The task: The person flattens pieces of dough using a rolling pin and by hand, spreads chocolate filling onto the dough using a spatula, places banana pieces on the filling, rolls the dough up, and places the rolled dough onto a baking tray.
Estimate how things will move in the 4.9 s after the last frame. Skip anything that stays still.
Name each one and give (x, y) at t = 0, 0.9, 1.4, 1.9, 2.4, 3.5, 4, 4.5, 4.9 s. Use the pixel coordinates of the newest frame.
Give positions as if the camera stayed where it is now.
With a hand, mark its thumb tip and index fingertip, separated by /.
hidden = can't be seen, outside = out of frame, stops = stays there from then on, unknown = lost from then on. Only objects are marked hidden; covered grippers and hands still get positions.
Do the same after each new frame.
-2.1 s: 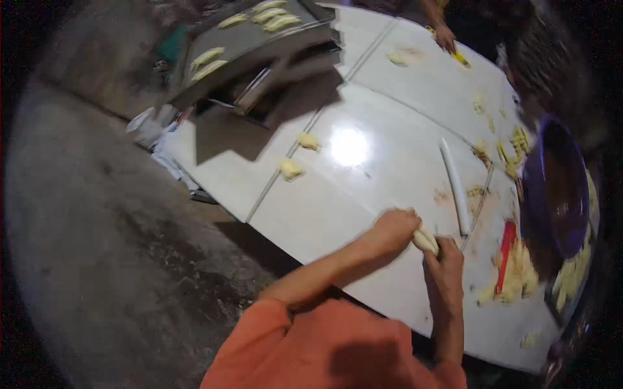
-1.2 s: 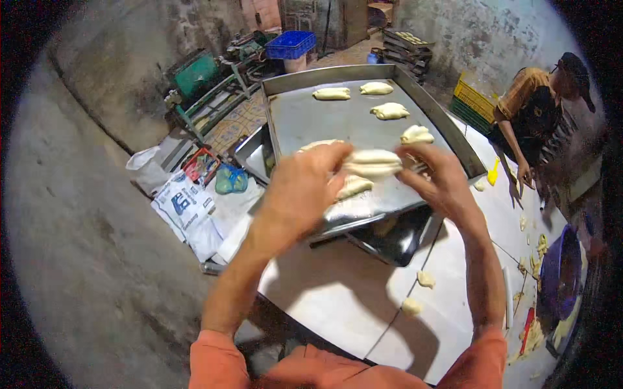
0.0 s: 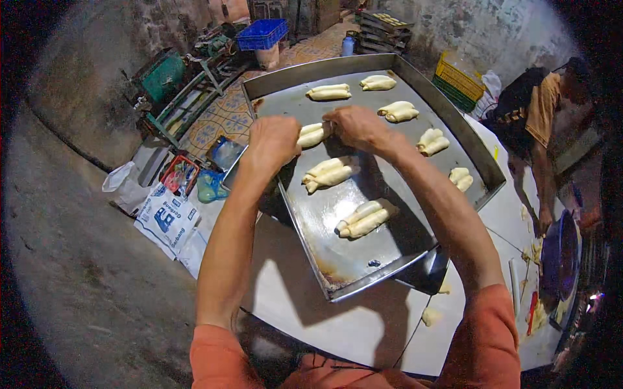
piece of dough: (431, 317) (431, 317) (431, 317) (425, 313) (465, 339) (457, 334) stops
piece of dough: hidden hidden hidden hidden hidden hidden (521, 334) (524, 336) (509, 351)
left hand: (293, 151)/(287, 136) (322, 183)/(311, 160) (287, 165)/(283, 123) (394, 328)/(397, 317) (433, 347)/(434, 337) (435, 359)/(445, 338) (429, 355)/(442, 336) (438, 354)/(446, 336) (503, 347)/(514, 337)
right hand: (341, 128)/(331, 123) (348, 163)/(333, 156) (477, 250)/(480, 231) (417, 317)/(421, 301) (458, 343)/(457, 329) (507, 330)/(508, 327) (519, 329)/(524, 331) (520, 334)/(521, 338) (507, 349)/(514, 342)

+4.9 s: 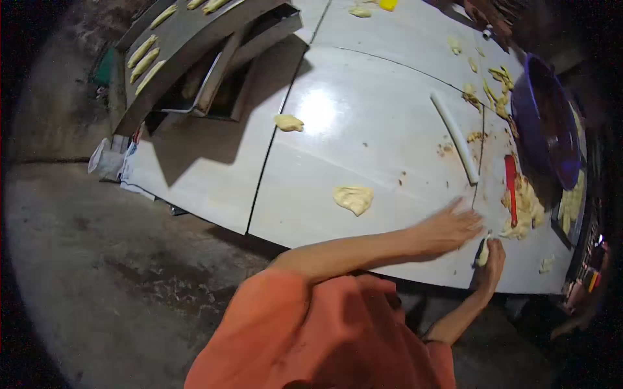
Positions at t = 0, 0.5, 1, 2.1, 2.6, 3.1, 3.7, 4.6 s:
piece of dough: (484, 253) (453, 212) stops
white rolling pin: (456, 137) (456, 137) (456, 137) (357, 183) (362, 162) (353, 212) (355, 200) (361, 184)
left hand: (464, 240)/(480, 226) (404, 208)/(410, 189) (349, 250)/(349, 214) (337, 166)/(329, 138) (347, 141)/(347, 107) (334, 197)/(333, 169) (341, 197)/(327, 166) (354, 156)/(347, 112)
right hand: (482, 249)/(492, 240) (449, 211)/(460, 200) (346, 225)/(353, 188) (378, 172)/(392, 147) (377, 179)/(384, 159) (369, 214)/(376, 186) (369, 200)/(376, 173) (379, 199)/(379, 173)

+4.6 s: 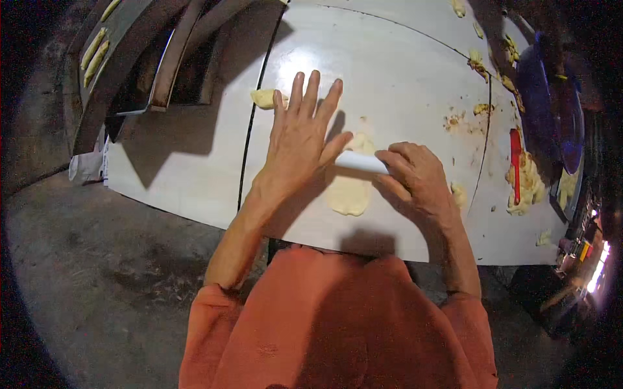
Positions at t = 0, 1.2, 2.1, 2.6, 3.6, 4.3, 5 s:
piece of dough: (458, 196) hidden (408, 186) (407, 186) (418, 189) stops
white rolling pin: (357, 162) (394, 113) (399, 98) (399, 98) (417, 192) (421, 159) (417, 217)
left hand: (347, 132)/(336, 81) (350, 179)/(336, 133) (416, 230)/(421, 192) (407, 231)/(408, 193) (399, 202)/(395, 170) (414, 133)/(398, 91) (405, 222)/(398, 190)
right hand: (379, 180)/(378, 150) (433, 143)/(446, 127) (405, 240)/(413, 187) (411, 220)/(414, 177) (442, 200)/(443, 176) (437, 177)/(440, 143) (427, 221)/(433, 199)

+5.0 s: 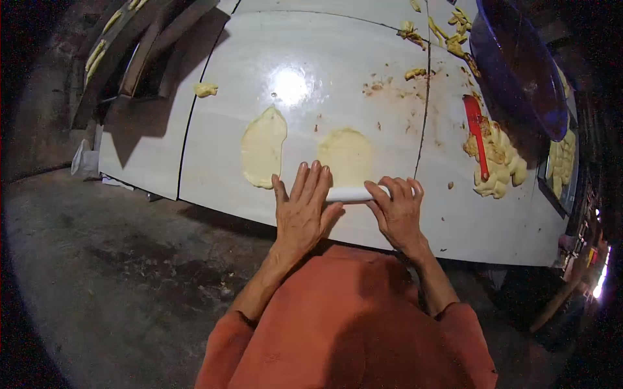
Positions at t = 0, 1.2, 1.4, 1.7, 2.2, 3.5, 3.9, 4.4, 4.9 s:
white rolling pin: (349, 194) (392, 99) stops
red spatula: (476, 134) (476, 134) (476, 134) (476, 134) (476, 133) hidden (502, 82) (511, 87) (517, 88)
left hand: (338, 202)/(325, 166) (339, 153)/(333, 116) (340, 173)/(329, 132) (345, 220)/(334, 181) (351, 224)/(349, 189) (357, 224)/(359, 199) (342, 228)/(342, 205) (341, 226)/(342, 205) (343, 222)/(338, 203)
right hand: (368, 203)/(368, 176) (354, 157)/(358, 118) (360, 179)/(369, 136) (349, 217)/(359, 180) (470, 148)/(479, 142) (511, 95)/(508, 91) (503, 83)/(503, 78) (513, 87)/(508, 85) (518, 85)/(511, 84)

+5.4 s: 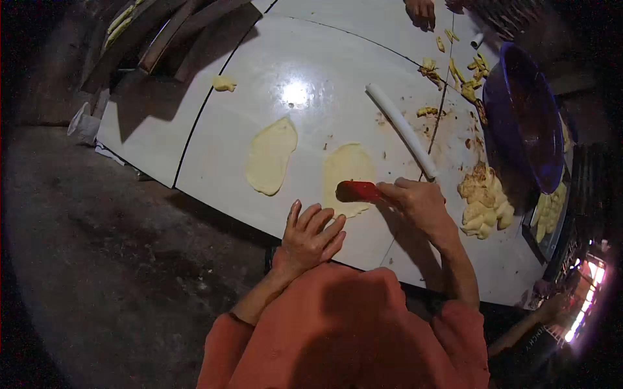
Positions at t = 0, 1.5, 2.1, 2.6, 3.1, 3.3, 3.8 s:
red spatula: (371, 192) (525, 127) (514, 131) (511, 128) (301, 165) (300, 155) (295, 169)
left hand: (339, 233)/(341, 217) (330, 232)/(333, 220) (329, 230)/(336, 217) (335, 236)/(341, 218) (291, 223)/(293, 209) (280, 209)/(280, 192) (276, 210)/(280, 195)
right hand: (389, 199)/(383, 187) (525, 131)/(524, 130) (516, 133)/(512, 133) (519, 130)/(513, 128) (325, 170)/(320, 156) (321, 169)/(313, 154) (309, 186)/(308, 171)

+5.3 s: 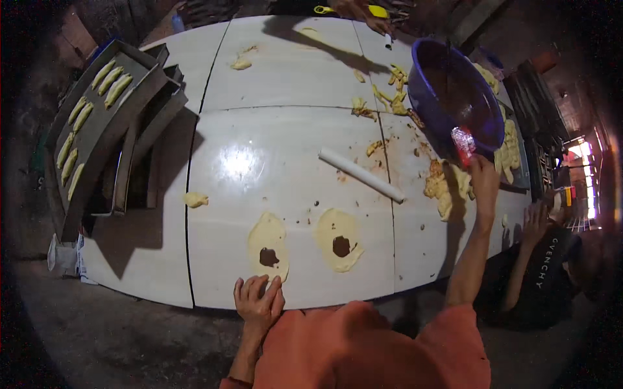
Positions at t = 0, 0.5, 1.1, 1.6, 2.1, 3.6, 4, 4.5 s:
red spatula: (468, 152) (404, 150) stops
banana piece: hidden (398, 111) (371, 98) (343, 231) (338, 245) hidden hidden hidden
left hand: (276, 287)/(277, 277) (271, 295)/(272, 283) (274, 300)/(271, 287) (272, 290)/(270, 274) (297, 280)/(297, 267) (334, 248)/(330, 240) (329, 254)/(328, 242) (326, 245)/(326, 235)
right hand: (471, 158)/(472, 153) (397, 115)/(402, 111) (370, 98)/(376, 97) (349, 236)/(346, 224) (343, 249)/(340, 242) (349, 240)/(348, 234) (354, 235)/(353, 223) (356, 232)/(355, 221)

